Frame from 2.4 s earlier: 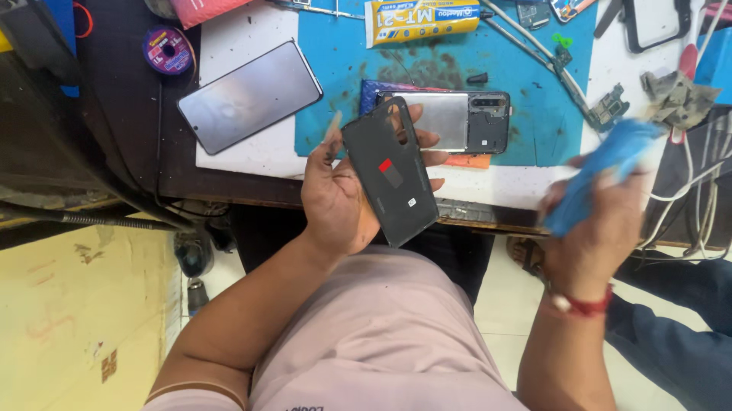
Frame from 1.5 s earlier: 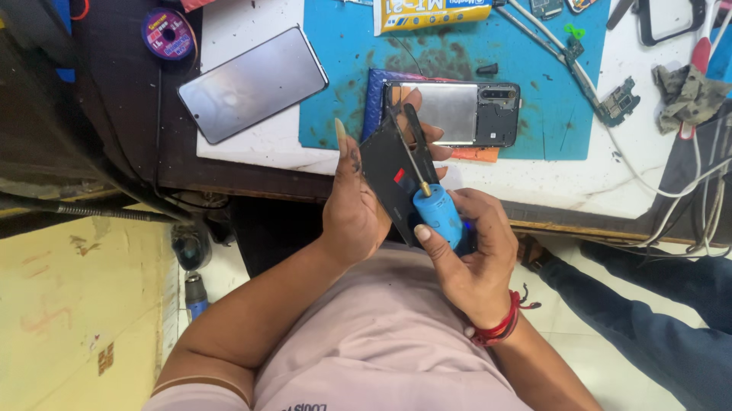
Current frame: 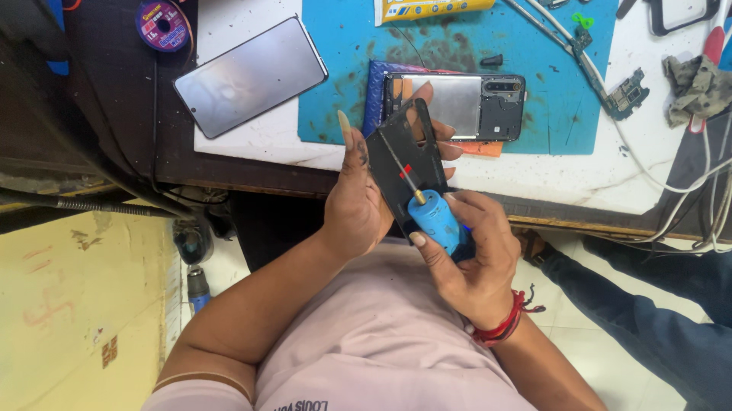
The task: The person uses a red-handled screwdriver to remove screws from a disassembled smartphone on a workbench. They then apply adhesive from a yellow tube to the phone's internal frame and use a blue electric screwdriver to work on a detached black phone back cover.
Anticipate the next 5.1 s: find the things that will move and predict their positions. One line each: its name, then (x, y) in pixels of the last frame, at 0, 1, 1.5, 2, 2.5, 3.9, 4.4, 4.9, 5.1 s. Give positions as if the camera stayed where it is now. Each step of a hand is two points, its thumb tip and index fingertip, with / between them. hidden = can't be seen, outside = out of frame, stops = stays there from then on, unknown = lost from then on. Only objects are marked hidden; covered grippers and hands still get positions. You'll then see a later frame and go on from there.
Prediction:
black phone back cover: (409, 171) (404, 171) (410, 172) (411, 171) (399, 151) (332, 102) stops
blue electric screwdriver: (436, 223) (439, 218) (435, 225) (433, 230) (430, 245) (449, 250) (445, 253) (458, 244) (469, 235)
left hand: (340, 131)/(424, 96) (335, 139)/(408, 91) (339, 142)/(415, 93) (328, 136)/(417, 91) (307, 115)/(407, 73) (206, 76)/(309, 44) (221, 70)/(318, 41) stops
right hand: (416, 234)/(450, 201) (421, 230)/(455, 199) (418, 235)/(451, 203) (412, 244)/(444, 211) (416, 258)/(445, 226) (434, 260)/(462, 231) (429, 264)/(455, 236) (444, 253)/(474, 228) (451, 244)/(484, 221)

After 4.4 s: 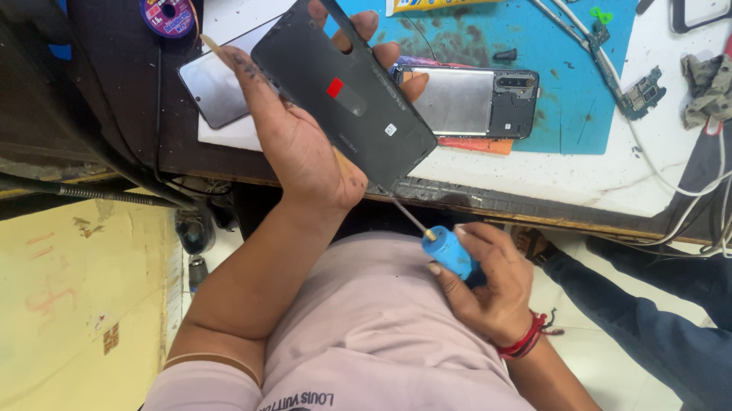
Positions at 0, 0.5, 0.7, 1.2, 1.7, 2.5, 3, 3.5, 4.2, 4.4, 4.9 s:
black phone back cover: (344, 91) (341, 89) (342, 94) (346, 98) (348, 96) (358, 100) (365, 103) (412, 146) (429, 192) (455, 202) (442, 200)
blue electric screwdriver: (450, 252) (462, 243) (474, 234) (462, 242) (463, 244) (451, 252) (447, 250) (494, 200) (561, 205) (589, 200) (564, 181)
left hand: (225, 57)/(325, 29) (220, 62)/(319, 35) (223, 62)/(320, 31) (230, 63)/(328, 28) (232, 58)/(326, 32) (245, 61)/(335, 31) (256, 69)/(345, 33) (377, 93)/(422, 70) (385, 112)/(397, 131) (396, 134)/(398, 114) (455, 137)/(492, 135)
right hand: (433, 263)/(460, 235) (449, 252)/(480, 227) (456, 242)/(490, 220) (450, 251)/(480, 226) (446, 256)/(473, 229) (433, 263)/(462, 234) (432, 261)/(460, 232) (464, 206)/(493, 177) (513, 206)/(562, 184) (538, 209)/(584, 171) (520, 191)/(580, 158)

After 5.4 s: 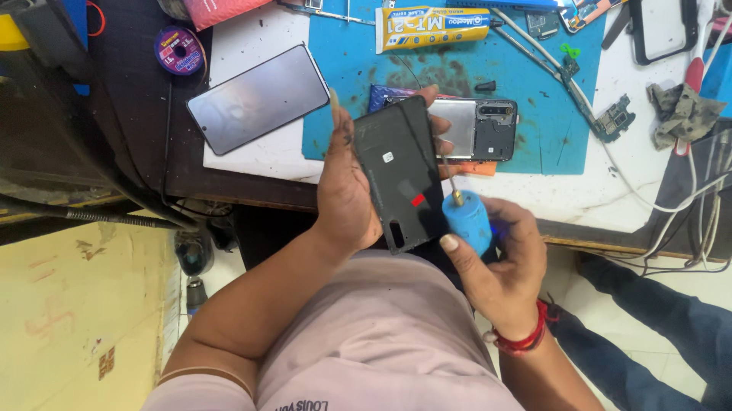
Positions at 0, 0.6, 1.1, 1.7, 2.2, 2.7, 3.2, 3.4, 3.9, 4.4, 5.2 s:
black phone back cover: (401, 172) (355, 180) (357, 177) (384, 165) (385, 170) (390, 171) (381, 163) stops
blue electric screwdriver: (469, 223) (401, 38) outside (436, 202) (432, 204) (431, 209) (417, 236) (419, 240) stops
left hand: (336, 113)/(428, 99) (289, 128)/(368, 102) (288, 125)/(375, 101) (306, 116)/(399, 88) (314, 124)/(399, 95) (321, 123)/(407, 98) (301, 112)/(395, 85) (302, 113)/(399, 88) (310, 117)/(402, 98) (319, 114)/(410, 100) (310, 112)/(397, 92)
right hand: (449, 235)/(484, 199) (401, 64)/(410, 19) (408, 16)/outside (416, 212)/(451, 184) (418, 214)/(449, 187) (413, 221)/(444, 191) (403, 249)/(428, 218) (405, 253)/(430, 221) (406, 255)/(432, 223) (409, 250)/(435, 220) (411, 250)/(436, 221)

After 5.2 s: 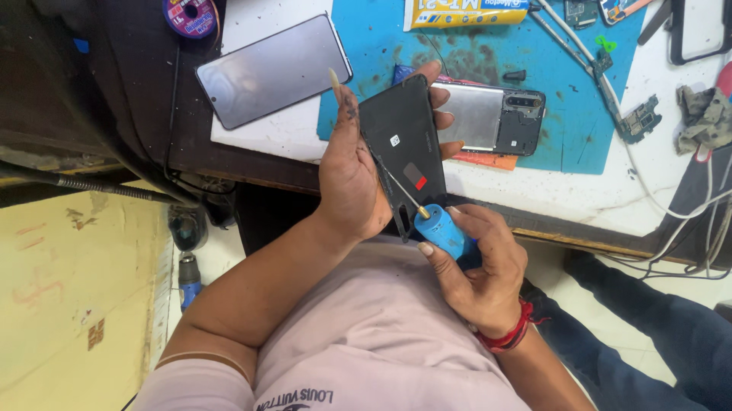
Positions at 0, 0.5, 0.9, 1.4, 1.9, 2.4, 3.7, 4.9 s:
black phone back cover: (405, 154) (400, 146) (395, 140) (396, 146) (396, 144) (395, 142) (393, 138) (384, 130)
left hand: (335, 90)/(428, 76) (327, 83)/(422, 66) (317, 76)/(416, 60) (326, 79)/(423, 71) (326, 75)/(423, 65) (323, 75)/(421, 62) (312, 74)/(409, 56) (298, 63)/(399, 41)
right hand: (426, 243)/(455, 215) (424, 247)/(454, 222) (426, 251)/(454, 225) (423, 253)/(450, 228) (420, 254)/(450, 228) (419, 254)/(447, 226) (420, 255)/(446, 228) (421, 258)/(445, 231)

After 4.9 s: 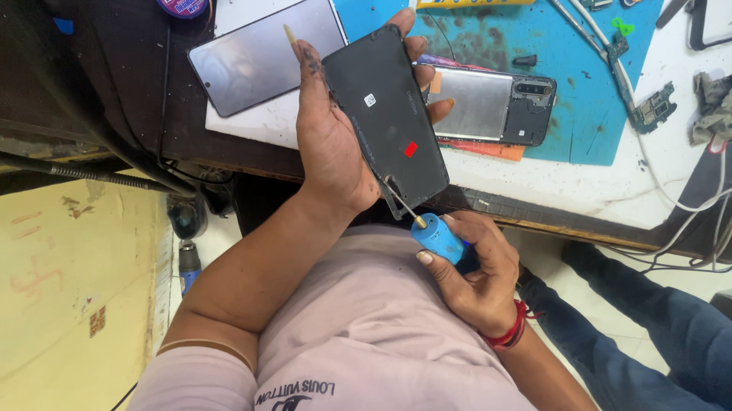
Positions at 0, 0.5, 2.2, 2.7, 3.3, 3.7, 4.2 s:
black phone back cover: (385, 119) (383, 113) (347, 158) (389, 134) (392, 150) (394, 158) (398, 158)
blue electric screwdriver: (438, 239) (439, 239) outside (434, 191) (430, 223) (429, 229) (434, 226)
left hand: (294, 47)/(402, 24) (289, 41)/(400, 14) (249, 94)/(364, 59) (302, 82)/(409, 49) (309, 89)/(419, 64) (316, 96)/(422, 72) (326, 96)/(424, 75)
right hand: (422, 251)/(447, 225) (424, 253)/(449, 226) outside (411, 205)/(450, 165) (411, 236)/(441, 204) (413, 243)/(441, 211) (417, 238)/(446, 209)

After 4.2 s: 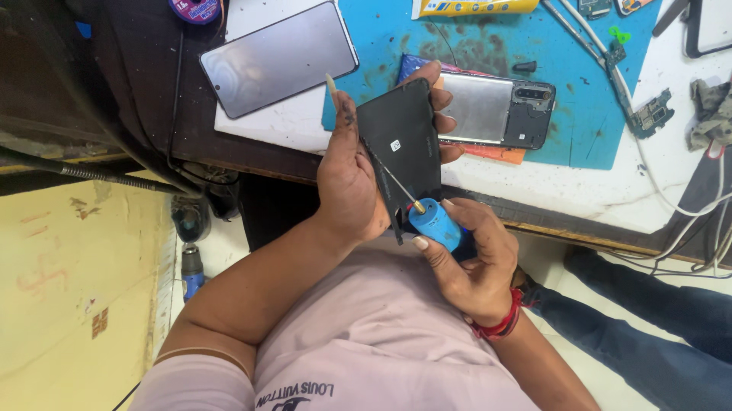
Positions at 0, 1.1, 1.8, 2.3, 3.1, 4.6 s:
black phone back cover: (401, 158) (404, 164) (482, 117) (365, 79) (366, 83) (356, 82)
blue electric screwdriver: (436, 225) (453, 202) (561, 192) (468, 216) (447, 231) (451, 231)
left hand: (332, 96)/(426, 77) (340, 117)/(429, 92) (319, 91)/(469, 72) (290, 68)/(421, 53) (282, 71)/(420, 57) (268, 78)/(406, 55)
right hand: (419, 237)/(448, 209) (436, 211)/(469, 188) (530, 172)/(545, 154) (439, 224)/(485, 195) (431, 240)/(463, 216) (432, 238)/(463, 217)

